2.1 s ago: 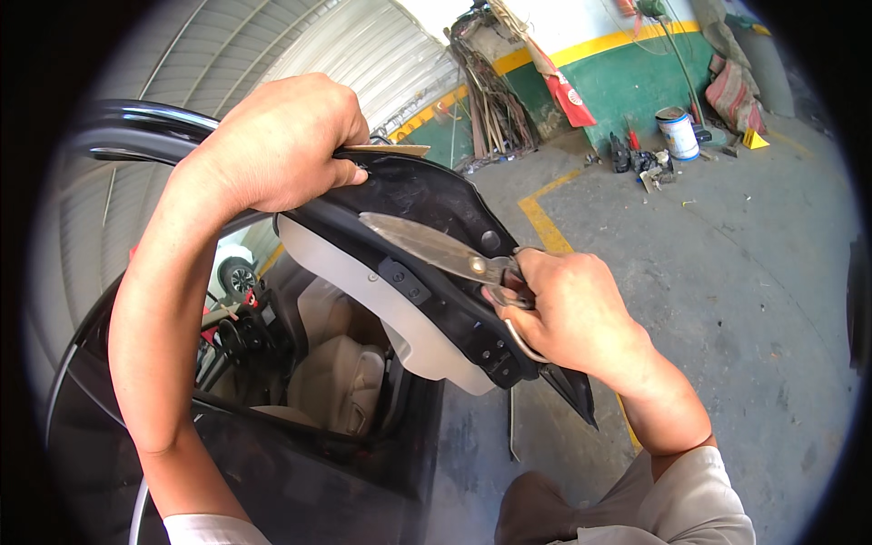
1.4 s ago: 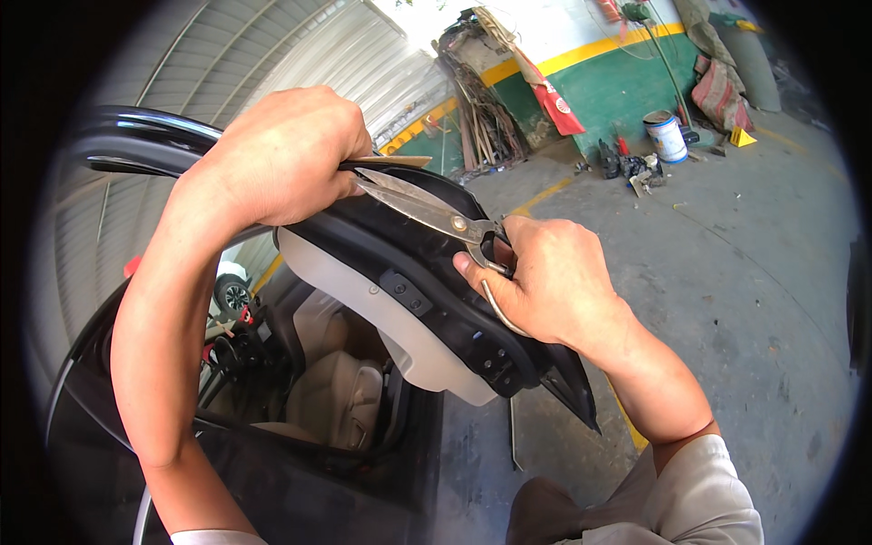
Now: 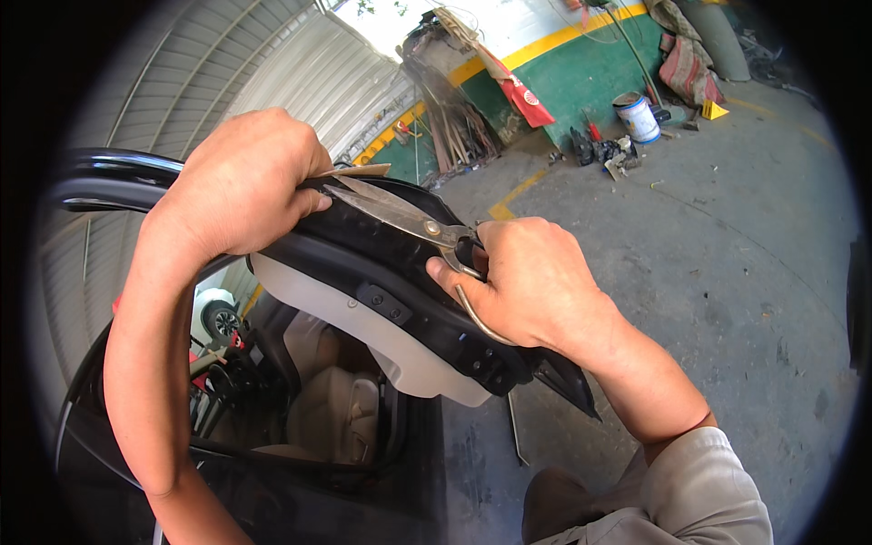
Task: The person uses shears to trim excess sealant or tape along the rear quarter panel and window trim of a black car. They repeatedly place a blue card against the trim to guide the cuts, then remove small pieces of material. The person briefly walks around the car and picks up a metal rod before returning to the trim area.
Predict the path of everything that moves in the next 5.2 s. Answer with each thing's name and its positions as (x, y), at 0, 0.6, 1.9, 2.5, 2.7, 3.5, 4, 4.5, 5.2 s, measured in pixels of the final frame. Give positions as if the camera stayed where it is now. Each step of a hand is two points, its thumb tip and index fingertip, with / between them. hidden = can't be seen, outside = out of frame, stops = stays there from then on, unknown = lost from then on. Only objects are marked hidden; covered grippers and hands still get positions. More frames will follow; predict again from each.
metal shears: (436, 232) (453, 235) (602, 54) hidden hidden hidden hidden hidden hidden
blue card with tan back: (352, 172) (352, 172) (450, 101) outside hidden hidden hidden hidden hidden
left hand: (312, 197)/(304, 183) (304, 200)/(313, 181) (425, 262)/(415, 234) unknown
right hand: (442, 270)/(500, 276) (454, 269)/(511, 280) (540, 67)/(545, 91) unknown

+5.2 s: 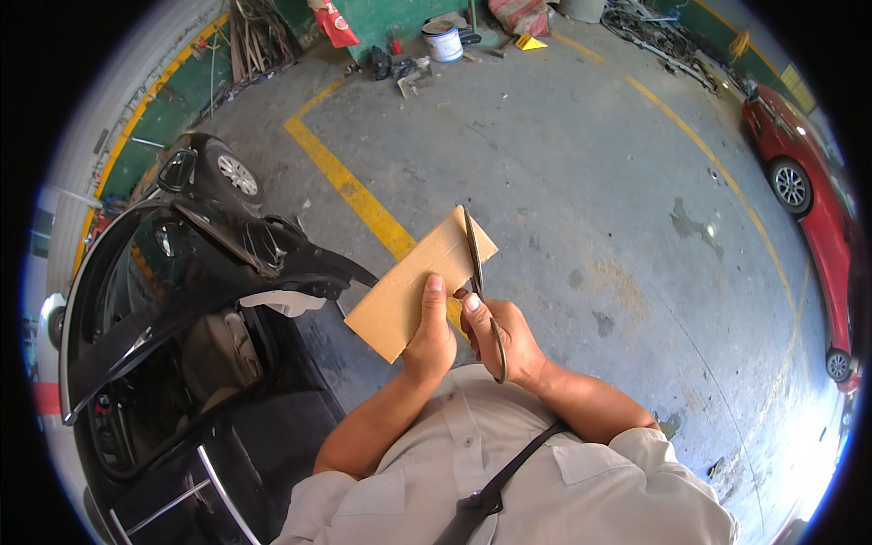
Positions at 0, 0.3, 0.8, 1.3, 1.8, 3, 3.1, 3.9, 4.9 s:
metal shears: (480, 289) (483, 291) (483, 292) (482, 285) hidden (298, 99) (293, 103) (203, 268) (201, 387)
blue card with tan back: (418, 282) (422, 284) (423, 288) (421, 296) (402, 334) (294, 128) (288, 132) (223, 292) (208, 405)
black car front door: (211, 266) (211, 266) (211, 266) (211, 266) (211, 266) (256, 270) (252, 273) (188, 345) (188, 345)
left hand: (433, 276)/(447, 272) (437, 279)/(454, 276) (437, 286)/(457, 285) (437, 293)/(454, 290) (414, 334)/(396, 291) (324, 208)/(326, 222) (323, 212)/(325, 224) (228, 345)/(233, 344) (220, 420)/(225, 419)
right hand: (464, 296)/(467, 333) (465, 301)/(473, 335) (468, 304)/(476, 337) (467, 292)/(464, 322) (440, 345)/(446, 328) (306, 120)/(307, 113) (297, 124)/(299, 118) (218, 275)/(215, 264) (205, 379)/(188, 385)

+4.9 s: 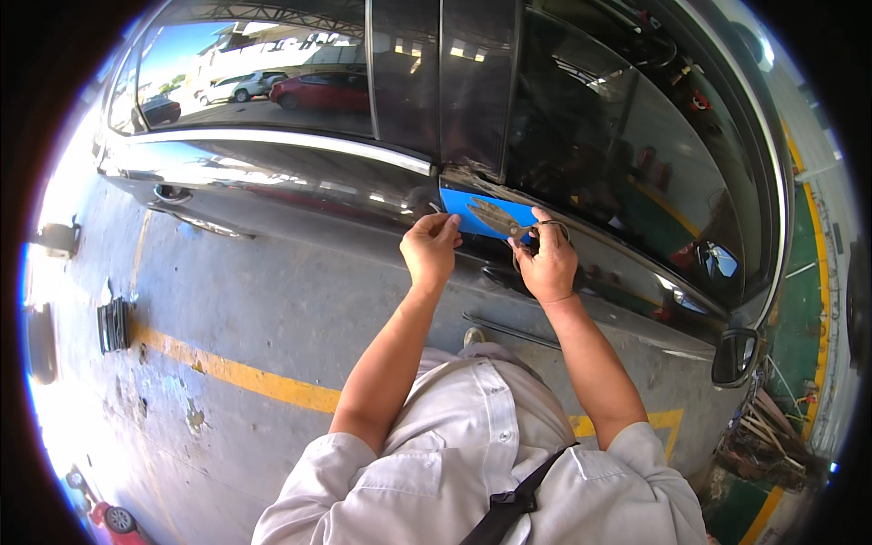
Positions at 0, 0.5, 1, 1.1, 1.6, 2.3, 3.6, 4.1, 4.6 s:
left hand: (455, 215)/(453, 217) (456, 214)/(446, 216) (446, 230)/(434, 217) (444, 232)/(434, 219) (457, 228)/(456, 213) (451, 230)/(455, 208) (486, 239)/(471, 204) (503, 252)/(488, 218) (501, 254)/(486, 221)
right hand: (518, 242)/(533, 216) (510, 238)/(532, 214) (512, 240)/(533, 216) (512, 240)/(534, 216) (509, 243)/(529, 221) (504, 248)/(529, 231) (492, 243)/(505, 211) stops

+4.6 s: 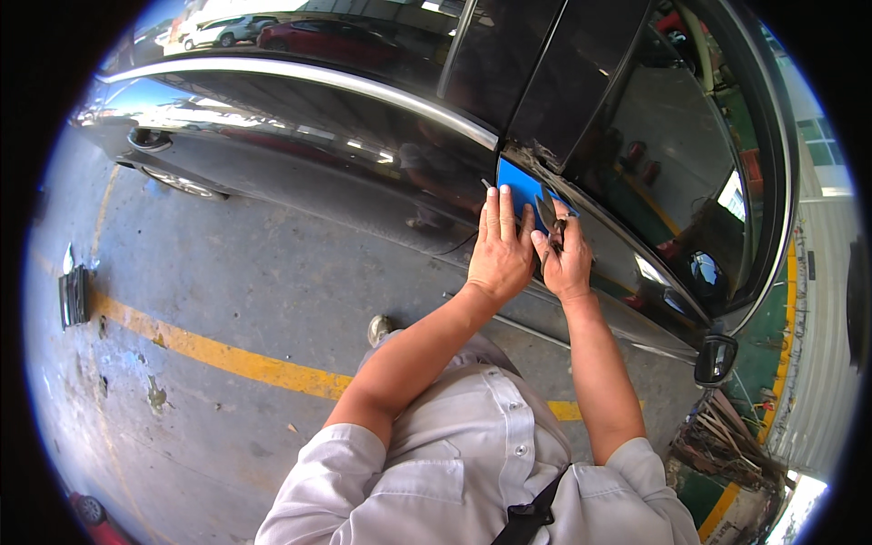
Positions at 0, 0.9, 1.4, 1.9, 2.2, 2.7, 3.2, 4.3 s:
metal shears: (553, 228) (554, 228) (551, 223) (540, 262) (524, 259) (524, 254) (518, 253) (515, 324)
left hand: (534, 242)/(522, 205) (536, 242)/(523, 212) (519, 233)/(527, 201) (497, 226)/(529, 195) (492, 212)/(526, 193) (495, 203)/(529, 192) (491, 202)/(528, 190) (507, 202)/(524, 172)
right hand: (531, 229)/(552, 201) (535, 230)/(552, 207) (531, 226)/(549, 202) (527, 262)/(517, 285) (520, 254)/(500, 289) (518, 250)/(500, 280) (509, 244)/(497, 283) (508, 324)/(492, 349)

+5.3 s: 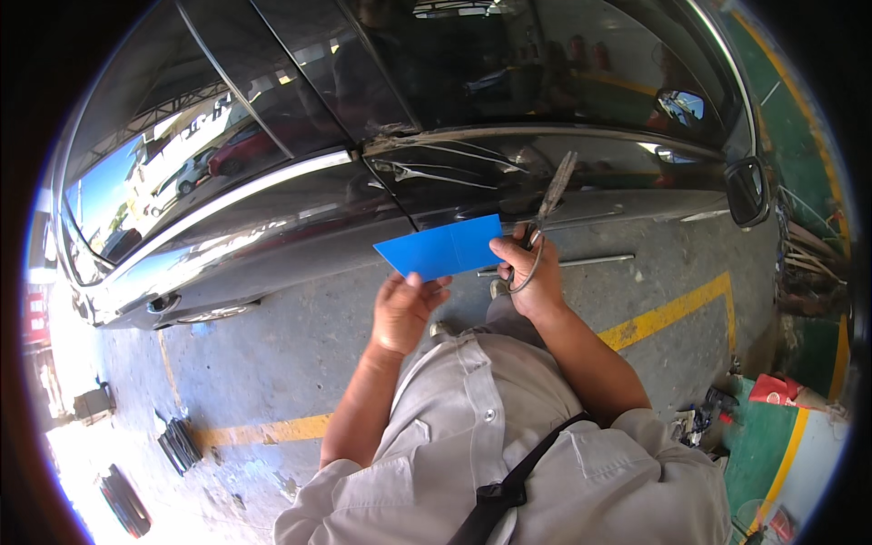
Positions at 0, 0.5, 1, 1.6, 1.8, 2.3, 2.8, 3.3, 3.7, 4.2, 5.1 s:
metal shears: (540, 221) (530, 232) (495, 274) (472, 263) (476, 265) (484, 264) (484, 265) (490, 271) (494, 273) (498, 276) (531, 228)
blue card with tan back: (443, 249) (433, 241) (425, 204) (446, 213) (451, 215) (458, 215) (460, 220) (468, 226) (473, 232) (477, 245) (421, 173)
left hand: (415, 268)/(424, 254) (416, 256)/(418, 255) (413, 222)/(413, 220) (436, 229)/(437, 227) (439, 231)/(441, 228) (447, 229)/(450, 227) (450, 232)/(454, 232) (461, 238)/(465, 240) (466, 244)/(469, 248) (470, 261)/(474, 261) (429, 186)/(429, 194)
right hand: (495, 244)/(515, 236) (495, 245)/(508, 251) (481, 284)/(489, 308) (462, 272)/(470, 298) (466, 272)/(472, 299) (471, 274)/(475, 296) (471, 276)/(476, 296) (481, 280)/(488, 310) (484, 284)/(487, 311) (491, 286)/(485, 303) (508, 253)/(528, 253)

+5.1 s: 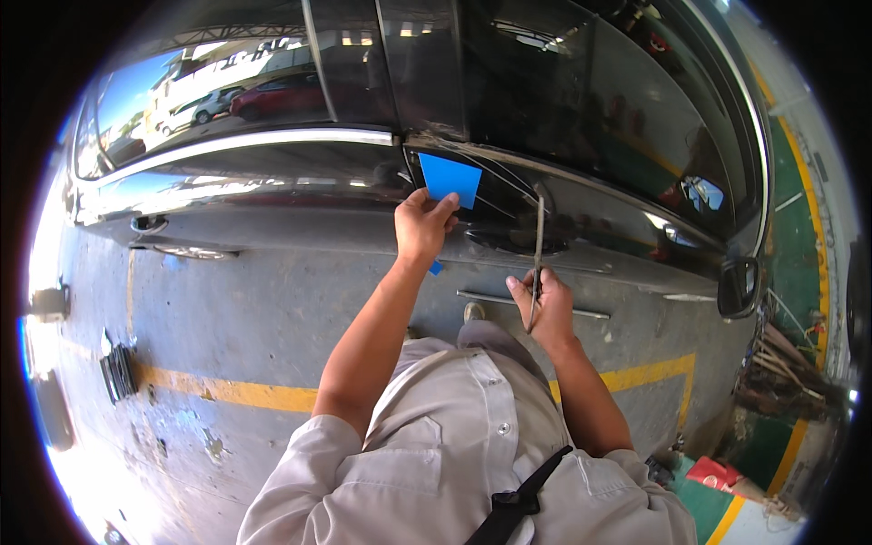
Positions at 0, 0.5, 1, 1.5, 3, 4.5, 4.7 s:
metal shears: (537, 264) (455, 211) (438, 204) (434, 208) (428, 213) (437, 154) (441, 140)
blue card with tan back: (450, 180) (439, 168) (439, 167) (441, 167) (440, 171) (432, 185) (440, 200)
left hand: (454, 195)/(450, 202) (446, 183)/(445, 195) (444, 186)/(435, 200) (445, 189)/(421, 198) (433, 195)/(420, 163) (443, 195)/(420, 166) (441, 204)/(419, 175)
right hand: (509, 281)/(526, 287) (473, 216)/(476, 194) (459, 213)/(459, 183) (457, 219)/(457, 189) (451, 217)/(456, 197) (448, 174)/(451, 155) (440, 169)/(452, 163)

